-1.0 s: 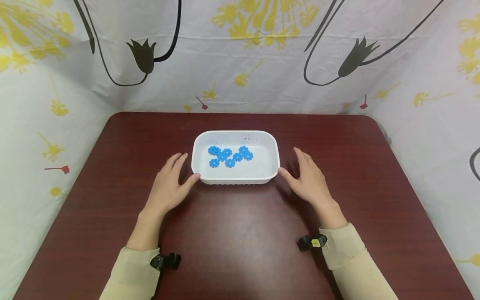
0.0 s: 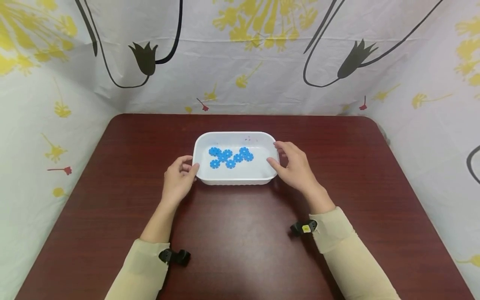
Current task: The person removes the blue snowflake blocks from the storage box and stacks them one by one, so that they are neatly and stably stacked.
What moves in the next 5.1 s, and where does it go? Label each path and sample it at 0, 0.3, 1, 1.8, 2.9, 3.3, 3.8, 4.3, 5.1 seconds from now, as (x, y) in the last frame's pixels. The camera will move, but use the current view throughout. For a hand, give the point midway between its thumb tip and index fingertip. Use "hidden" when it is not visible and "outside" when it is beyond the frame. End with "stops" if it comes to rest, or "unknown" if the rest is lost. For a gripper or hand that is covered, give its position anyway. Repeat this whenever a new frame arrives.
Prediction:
right hand: (276, 152) (269, 152) (257, 150) (250, 151) (252, 152) (252, 155) (253, 158) (249, 156) (252, 151)

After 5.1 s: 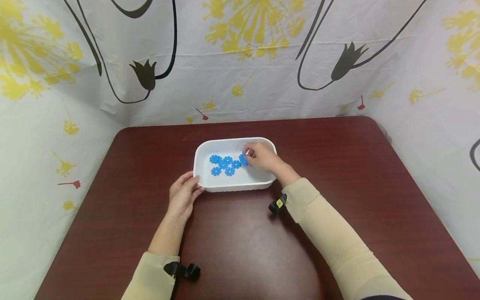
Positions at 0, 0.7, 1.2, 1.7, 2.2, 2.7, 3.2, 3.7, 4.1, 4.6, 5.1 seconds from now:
blue snowflake block: (244, 159) (242, 162) (242, 161) (241, 155) (244, 151) (250, 147) (259, 145) (268, 146) (277, 146) (284, 152) (281, 161)
right hand: (250, 156) (249, 164) (245, 164) (244, 158) (246, 153) (253, 149) (262, 147) (271, 147) (280, 148) (287, 153) (285, 162)

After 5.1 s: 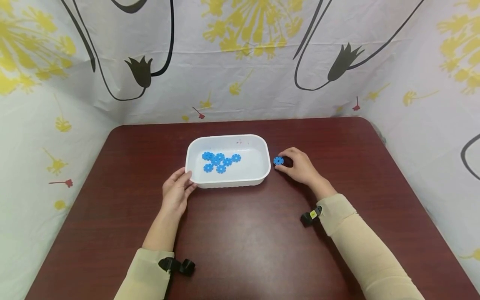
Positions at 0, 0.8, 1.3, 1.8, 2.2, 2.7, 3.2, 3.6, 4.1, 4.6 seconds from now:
right hand: (281, 161) (281, 161) (276, 143) (260, 141) (248, 145) (236, 149) (235, 153) (238, 154) (239, 157) (239, 159)

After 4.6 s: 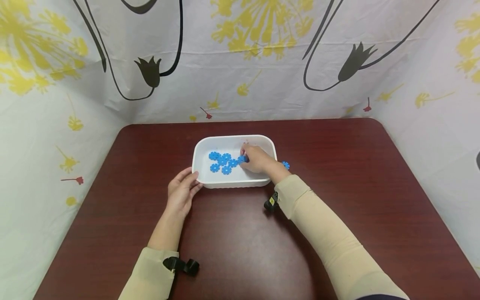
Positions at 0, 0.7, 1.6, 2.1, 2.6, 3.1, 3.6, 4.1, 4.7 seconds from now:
blue snowflake block: (242, 159) (242, 161) (241, 163) (239, 160) (241, 154) (249, 149) (261, 146) (272, 146) (283, 150)
right hand: (245, 160) (244, 162) (244, 165) (241, 161) (245, 159) (252, 150) (264, 146) (275, 147) (286, 151)

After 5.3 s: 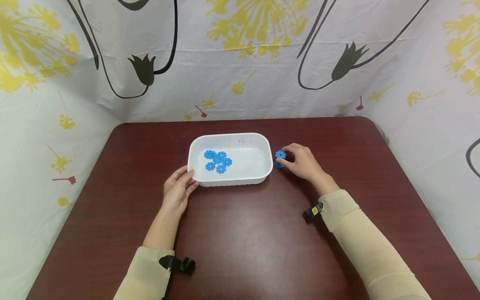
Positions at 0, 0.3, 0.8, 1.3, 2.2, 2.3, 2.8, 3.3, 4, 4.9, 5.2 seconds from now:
right hand: (283, 156) (284, 159) (283, 163) (283, 163) (278, 141) (275, 140) (261, 139) (246, 144) (235, 147) (229, 152) (230, 156)

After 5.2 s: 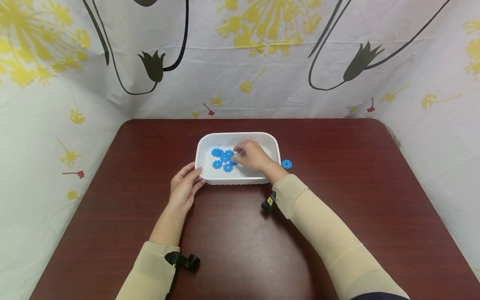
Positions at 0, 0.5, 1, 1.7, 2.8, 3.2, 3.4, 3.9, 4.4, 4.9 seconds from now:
blue snowflake block: (234, 161) (235, 160) (237, 160) (237, 156) (245, 148) (252, 146) (255, 144) (263, 143) (274, 142) (284, 146)
right hand: (237, 156) (239, 161) (240, 160) (239, 158) (248, 149) (254, 147) (258, 145) (267, 143) (278, 143) (287, 147)

